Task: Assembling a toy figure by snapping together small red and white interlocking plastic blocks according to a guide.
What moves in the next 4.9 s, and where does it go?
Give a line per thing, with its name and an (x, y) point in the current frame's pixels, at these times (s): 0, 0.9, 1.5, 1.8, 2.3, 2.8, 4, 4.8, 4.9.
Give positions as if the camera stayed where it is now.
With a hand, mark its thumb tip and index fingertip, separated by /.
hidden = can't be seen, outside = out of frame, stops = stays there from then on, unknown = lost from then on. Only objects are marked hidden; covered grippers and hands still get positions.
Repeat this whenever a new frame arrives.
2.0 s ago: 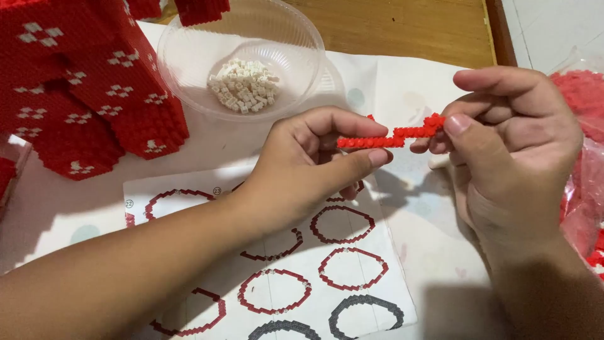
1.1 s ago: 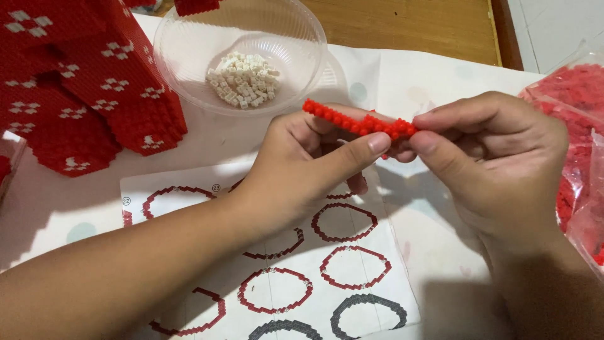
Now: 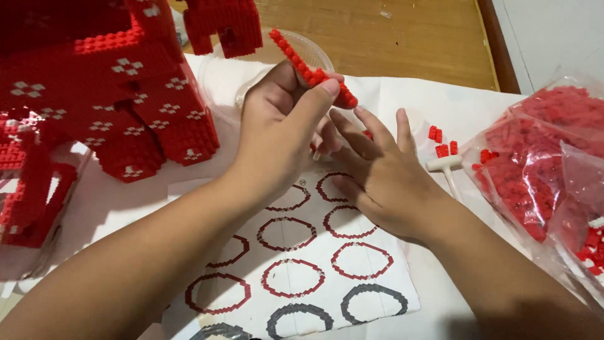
long stepped strip of red blocks: (315, 76) (323, 89) (325, 92) (328, 99) (344, 113) (357, 123) stops
small red block: hidden hidden hidden hidden hidden (400, 146) (380, 151) stops
left hand: (333, 83)/(333, 89) (341, 97)/(343, 101) (341, 99)/(342, 104) (345, 107)/(346, 106) (359, 128)/(357, 127) (367, 134)/(372, 138) (364, 133)/(366, 145) (364, 131)/(378, 124) (366, 133)/(377, 127)
right hand: (335, 178)/(316, 141) (341, 179)/(314, 163) (341, 181)/(316, 168) (337, 183)/(322, 165) (349, 183)/(344, 179) (397, 149)/(402, 135) (376, 154)/(386, 143) (382, 158)/(392, 149) (381, 158)/(390, 149)

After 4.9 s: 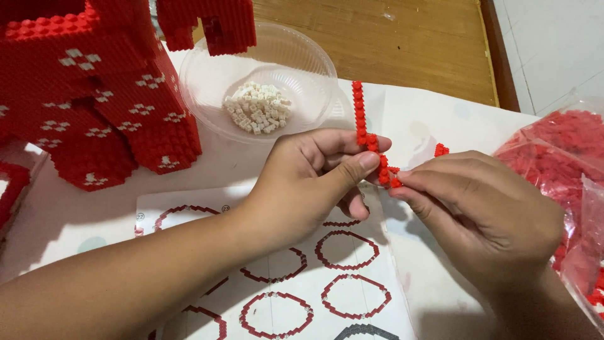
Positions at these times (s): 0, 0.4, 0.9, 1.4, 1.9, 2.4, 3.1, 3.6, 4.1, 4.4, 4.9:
long stepped strip of red blocks: (367, 140) (369, 142) (371, 145) (374, 144) (371, 142) (371, 144) (374, 145) (374, 147) (378, 147) (383, 158) (416, 273)
small red block: (396, 182) (393, 181) (388, 184) (391, 184) (398, 178) (397, 183) (402, 187) (395, 189) (398, 192) (395, 202) hidden
left hand: (376, 159)/(388, 150) (377, 162)/(391, 150) (376, 166)/(388, 153) (381, 162)/(388, 161) (377, 159)/(393, 148) (376, 161)/(387, 154) (382, 163)/(393, 162) (379, 163)/(384, 166) (384, 167)/(386, 171) (389, 176)/(391, 178) (393, 288)/(403, 275)
right hand: (392, 190)/(403, 181) (392, 187)/(402, 180) (389, 189)/(399, 186) (388, 189)/(403, 175) (398, 189)/(400, 165) (399, 190)/(404, 181) (415, 192)/(409, 178) (401, 190)/(408, 188) (408, 194)/(412, 189) (444, 164)/(413, 168) (374, 172)/(371, 167)

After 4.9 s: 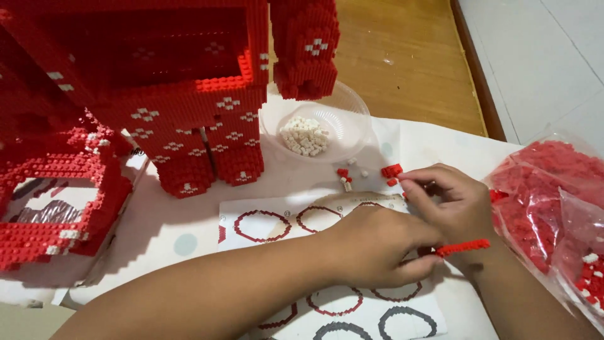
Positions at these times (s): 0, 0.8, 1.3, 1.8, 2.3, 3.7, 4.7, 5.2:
long stepped strip of red blocks: (445, 250) (431, 207) (428, 199) (430, 196) (412, 159) (390, 139) (392, 141) (394, 143)
small red block: hidden hidden (431, 221) (434, 218) (431, 189) (416, 165) stops
small white block: (346, 186) hidden hidden hidden hidden (423, 170) stops
left hand: (430, 262)/(435, 254) (429, 223)/(426, 222) (429, 214)/(432, 209) (433, 210)/(438, 203) (420, 174)/(426, 166) (400, 151)/(403, 147) (401, 154)/(408, 142) (406, 156)/(410, 150)
right hand: (406, 183)/(403, 179) (358, 172)/(354, 163) (394, 192)/(374, 176) (373, 188)/(360, 181) (412, 176)/(416, 159) (422, 172)/(434, 163) (426, 179)/(436, 169) (427, 180)/(437, 171)

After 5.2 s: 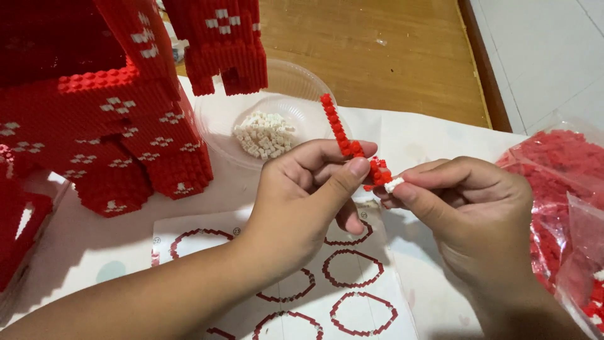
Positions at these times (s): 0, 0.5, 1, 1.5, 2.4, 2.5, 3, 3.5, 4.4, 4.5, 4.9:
long stepped strip of red blocks: (350, 147) (353, 150) (347, 143) (364, 147) (364, 134) (362, 137) (326, 105) (329, 121) (327, 125) (329, 127) (337, 133)
small red block: (382, 177) (384, 178) (382, 177) (395, 176) (386, 175) (383, 177) (360, 140) (361, 151) (353, 160) (357, 159) (363, 169)
small white block: (394, 184) (393, 183) (393, 184) (403, 183) (394, 186) (391, 189) (365, 147) (368, 157) (361, 166) (364, 166) (370, 175)
small red block: (368, 187) (368, 187) (368, 187) (368, 187) (368, 187) (368, 187) (368, 187) (366, 195) (362, 209) (377, 197) (385, 188)
left hand: (363, 165)/(373, 154) (365, 165)/(375, 160) (359, 158)/(367, 161) (382, 183)/(388, 152) (382, 186)/(372, 123) (380, 188)/(371, 128) (356, 147)/(344, 104) (343, 135)/(351, 126) (340, 139)/(342, 135) (341, 139)/(344, 139) (352, 147)/(354, 140)
right hand: (397, 191)/(409, 180) (394, 190)/(409, 183) (390, 204)/(404, 172) (398, 192)/(415, 177) (388, 186)/(405, 176) (383, 188)/(399, 179) (398, 168)/(392, 161) (376, 197)/(370, 183) (366, 218)/(360, 204) (372, 212)/(383, 193) (385, 202)/(397, 183)

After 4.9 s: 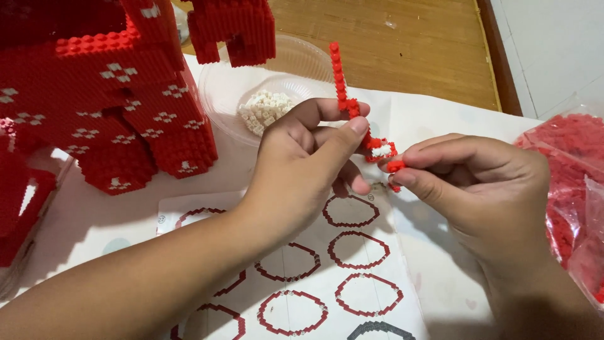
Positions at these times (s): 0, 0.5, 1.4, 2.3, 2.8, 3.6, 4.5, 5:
long stepped strip of red blocks: (348, 106) (352, 110) (358, 114) (361, 116) (353, 109) (363, 109) (360, 114) (372, 151)
small red block: (375, 144) (378, 149) (382, 151) (385, 155) (380, 148) (383, 149) (409, 153) (424, 155)
small white block: (381, 150) (385, 156) (390, 157) (392, 162) (387, 155) (389, 157) (419, 155) (436, 154)
small red block: (395, 165) (395, 165) (396, 166) (396, 169) (397, 163) (391, 166) (401, 168) (450, 148)
left hand: (364, 120)/(365, 114) (366, 126)/(370, 120) (370, 135)/(374, 125) (376, 137)/(380, 127) (365, 123)/(370, 119) (383, 153)/(374, 123) (393, 166)/(387, 131) (392, 164)/(400, 154)
right hand: (395, 179)/(409, 160) (394, 180)/(409, 159) (396, 173)/(406, 160) (394, 175)/(405, 158) (395, 183)/(411, 145) (387, 172)/(397, 156) (390, 170)/(399, 152) (456, 154)/(442, 133)

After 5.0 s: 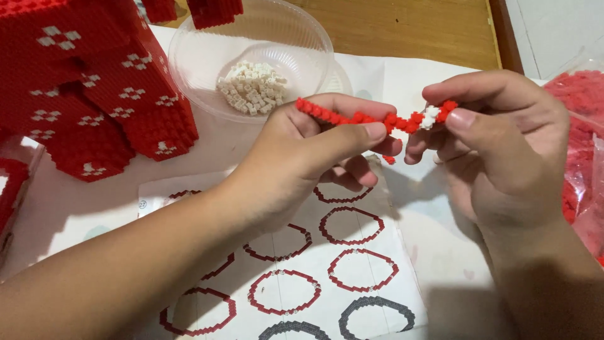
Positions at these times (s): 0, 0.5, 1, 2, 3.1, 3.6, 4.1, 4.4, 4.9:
long stepped strip of red blocks: (359, 119) (384, 134) (381, 135) (384, 136) (290, 66) (323, 61) (308, 96) (299, 91) (299, 89)
small red block: (416, 119) (422, 114) (416, 118) (419, 119) (339, 76) (336, 99) (334, 121) (332, 133) (329, 129)
small white block: (429, 117) (435, 108) (428, 113) (432, 111) (350, 77) (346, 113) (343, 145) (338, 142) (336, 134)
small red block: (445, 110) (448, 97) (441, 101) (446, 103) (362, 75) (385, 106) (354, 154) (346, 150) (345, 141)
longer red block: hidden hidden hidden hidden hidden (448, 127) (438, 116) (388, 121) (367, 151)
left hand: (380, 130)/(390, 120) (368, 122)/(389, 123) (363, 124)/(387, 122) (366, 124)/(388, 116) (332, 69)/(339, 82) (364, 80)/(360, 91) (331, 120)/(353, 115) (324, 116)/(345, 112) (323, 112)/(344, 107)
right hand: (452, 116)/(436, 93) (456, 101)/(439, 77) (450, 105)/(428, 82) (429, 118)/(429, 86) (426, 131)/(422, 120) (473, 112)/(460, 108) (431, 123)/(440, 124) (383, 137)/(388, 99) (368, 166)/(374, 133)

